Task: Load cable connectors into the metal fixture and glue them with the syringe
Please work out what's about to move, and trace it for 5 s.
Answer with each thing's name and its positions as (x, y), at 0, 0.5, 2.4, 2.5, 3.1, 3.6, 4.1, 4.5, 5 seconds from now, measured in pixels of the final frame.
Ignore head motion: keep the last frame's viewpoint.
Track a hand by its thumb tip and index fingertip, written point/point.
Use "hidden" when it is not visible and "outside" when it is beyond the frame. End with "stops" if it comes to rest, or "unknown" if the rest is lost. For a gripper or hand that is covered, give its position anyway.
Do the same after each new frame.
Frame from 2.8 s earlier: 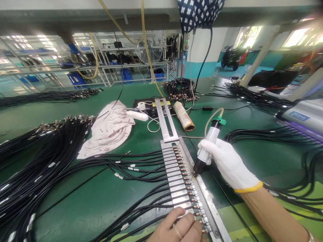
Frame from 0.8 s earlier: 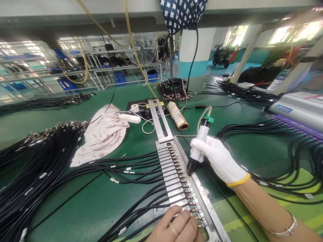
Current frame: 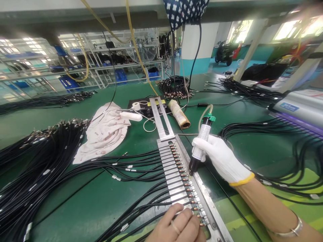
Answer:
left hand: (200, 227)/(200, 229) (193, 223)/(194, 215) (183, 215)/(186, 216) unknown

